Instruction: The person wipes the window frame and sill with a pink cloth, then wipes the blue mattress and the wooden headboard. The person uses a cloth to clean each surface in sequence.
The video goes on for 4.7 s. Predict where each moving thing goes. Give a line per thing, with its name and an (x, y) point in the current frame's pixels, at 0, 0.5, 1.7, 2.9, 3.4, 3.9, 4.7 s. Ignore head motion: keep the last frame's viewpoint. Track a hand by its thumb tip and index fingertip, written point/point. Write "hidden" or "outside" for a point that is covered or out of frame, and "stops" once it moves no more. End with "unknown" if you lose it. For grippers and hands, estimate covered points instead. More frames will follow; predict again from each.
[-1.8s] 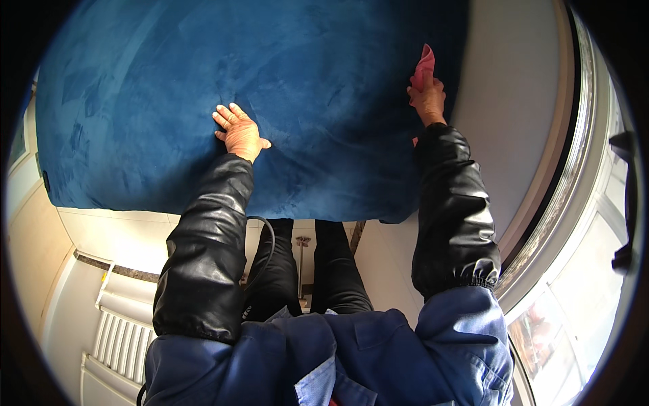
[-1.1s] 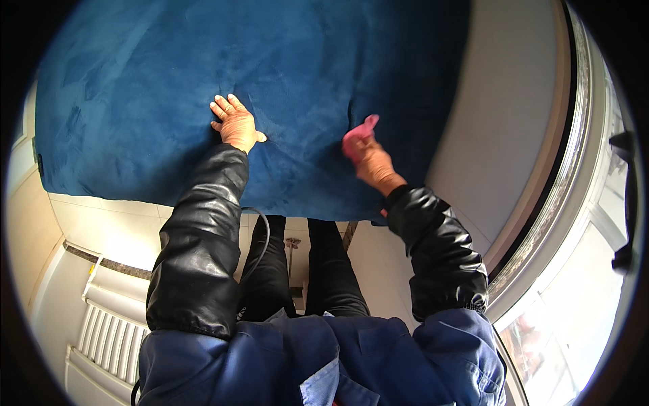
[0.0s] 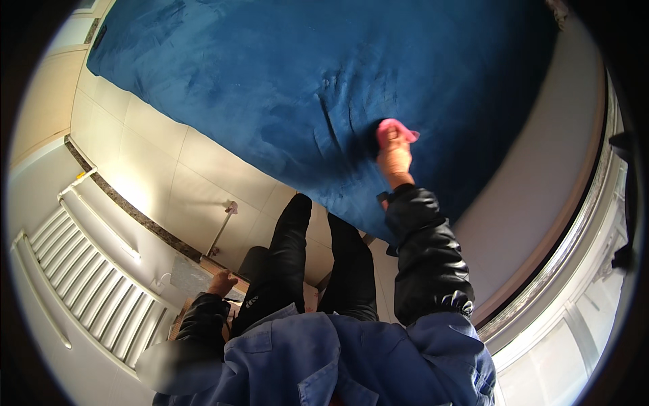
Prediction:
pink cloth: (393, 133) (390, 21) (209, 117) (486, 166) (446, 211) (434, 228) (290, 105)
left hand: (236, 280)/(230, 270) (244, 293)/(240, 285) (255, 286)/(253, 279) (239, 262)/(236, 254) (230, 258)/(227, 248) (221, 261)/(220, 251) (191, 255)/(193, 255)
right hand: (380, 146)/(391, 127) (369, 20)/(373, 18) (216, 114)/(203, 104) (483, 160)/(487, 155) (438, 207)/(444, 200) (440, 221)/(441, 214) (297, 127)/(298, 115)

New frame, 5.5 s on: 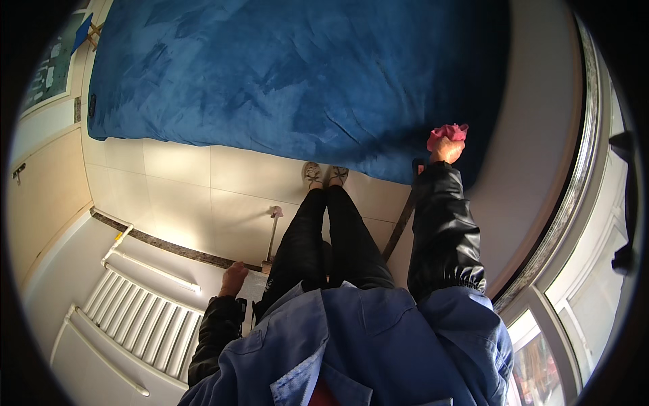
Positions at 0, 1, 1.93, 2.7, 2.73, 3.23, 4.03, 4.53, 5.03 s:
pink cloth: (446, 136) (242, 145) (174, 195) (321, 148) (337, 150) (433, 154) (385, 219) (329, 263) (242, 249)
left hand: (245, 270)/(245, 268) (222, 235)/(218, 224) (185, 249)/(186, 242) (207, 225)/(206, 215) (209, 224)/(208, 214) (236, 227)/(234, 215) (237, 208)/(233, 187) (132, 219)/(120, 172) (214, 234)/(234, 219)
right hand: (441, 121)/(443, 114) (262, 155)/(259, 138) (185, 188)/(178, 179) (338, 158)/(343, 146) (352, 162)/(359, 150) (417, 175)/(419, 168) (396, 231)/(390, 203) (393, 275)/(344, 215) (244, 262)/(230, 216)

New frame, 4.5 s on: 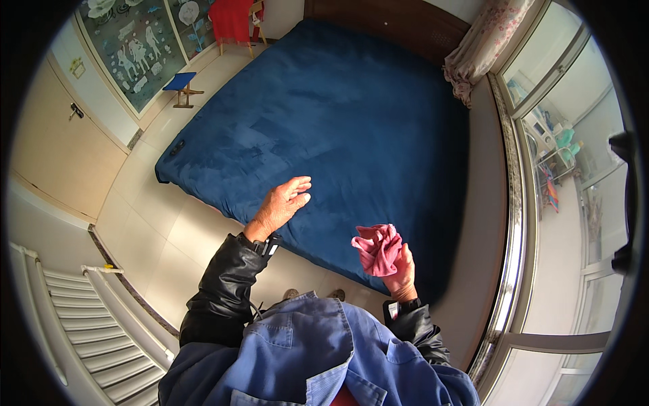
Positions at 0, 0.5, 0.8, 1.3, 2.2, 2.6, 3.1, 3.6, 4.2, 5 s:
pink cloth: (378, 250) (342, 238) (343, 232) (333, 226) (346, 238) (343, 231) (320, 237) (351, 234) (333, 257) (299, 252)
left hand: (308, 198)/(310, 182) (340, 221)/(339, 229) (337, 217)/(337, 224) (334, 210)/(335, 210) (337, 231)/(337, 228) (316, 219)/(323, 226) (320, 228)/(323, 239) (309, 268)/(322, 252) (331, 256)/(338, 247) (292, 264)/(296, 257)
right hand: (405, 241)/(386, 229) (350, 234)/(343, 222) (353, 228)/(346, 219) (343, 233)/(340, 218) (354, 224)/(347, 220) (376, 218)/(366, 216) (326, 258)/(322, 240) (352, 228)/(351, 220) (339, 238)/(337, 231) (302, 264)/(301, 241)

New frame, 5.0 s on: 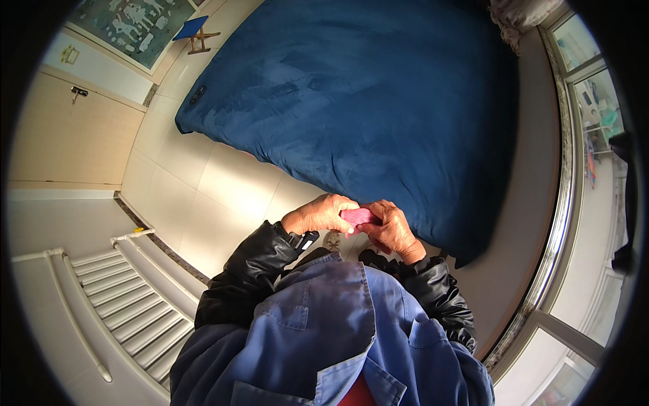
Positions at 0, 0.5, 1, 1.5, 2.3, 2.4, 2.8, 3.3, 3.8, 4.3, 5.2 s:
pink cloth: (358, 217) (315, 203) (317, 210) (378, 229) (435, 268) (436, 264) (426, 236) (370, 171) (332, 102) (419, 85) (314, 123)
left hand: (352, 233)/(355, 224) (310, 196)/(321, 194) (299, 201)/(315, 185) (376, 229)/(379, 221) (359, 243)/(354, 230) (333, 244)/(329, 231) (293, 263)/(290, 261) (287, 271)/(286, 270) (286, 263)/(285, 263) (286, 256)/(285, 259) (288, 239)/(288, 241)
right hand: (361, 231)/(361, 204) (326, 213)/(318, 201) (324, 208)/(329, 191) (391, 230)/(405, 207) (439, 268)/(440, 254) (439, 265)/(440, 250) (428, 237)/(428, 222) (369, 170)/(367, 159) (331, 98)/(331, 95) (418, 81)/(418, 77) (326, 114)/(317, 111)

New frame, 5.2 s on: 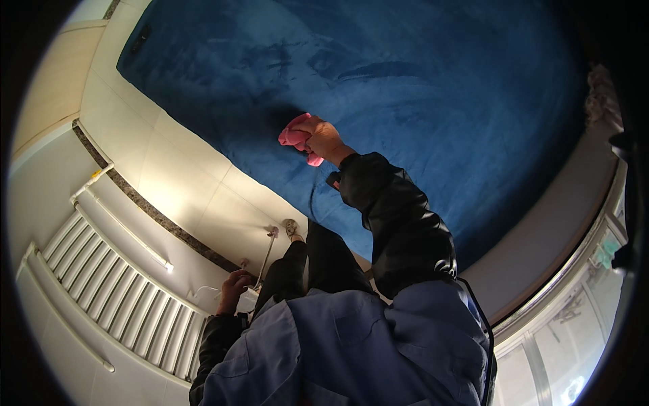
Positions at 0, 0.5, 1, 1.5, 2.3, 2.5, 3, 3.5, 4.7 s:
pink cloth: (300, 136) (254, 129) (436, 108) (472, 136) (378, 100) (239, 88) (233, 124) (329, 134) (245, 129)
left hand: (245, 279)/(246, 273) (247, 282)/(247, 277) (252, 282)/(252, 276) (240, 279)/(239, 272) (200, 238)/(201, 230) (188, 234)/(190, 227) (177, 231)/(180, 225) (170, 224)/(174, 219) (170, 215)/(174, 211)
right hand: (323, 125)/(311, 114) (272, 117)/(267, 104) (425, 109)/(432, 103) (461, 126)/(468, 117) (370, 108)/(373, 96) (259, 87)/(255, 73) (252, 128)/(250, 115) (320, 143)/(328, 130) (251, 146)/(253, 132)

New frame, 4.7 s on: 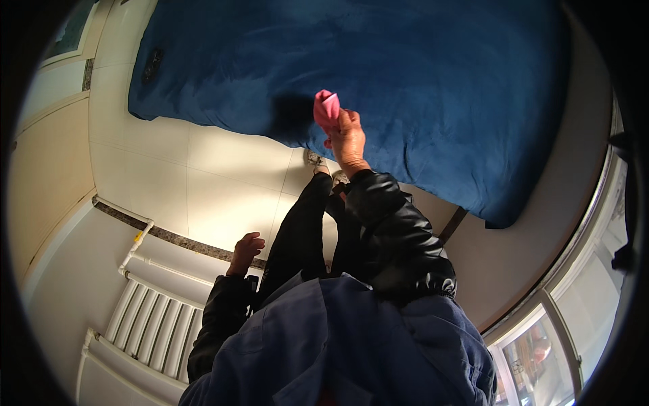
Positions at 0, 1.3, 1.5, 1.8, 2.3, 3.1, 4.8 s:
pink cloth: (327, 113) (389, 152) (328, 124) (410, 121) (390, 97) (310, 93) (491, 192)
left hand: (257, 239)/(259, 234) (235, 240)/(234, 233) (216, 229)/(215, 222) (201, 235)/(202, 229) (191, 231)/(192, 226) (192, 230)/(194, 225) (272, 221)/(267, 213)
right hand: (338, 128)/(337, 113) (390, 168)/(396, 150) (348, 134)/(349, 120) (396, 130)/(405, 115) (378, 103)/(386, 90) (305, 109)/(311, 92) (486, 189)/(491, 185)

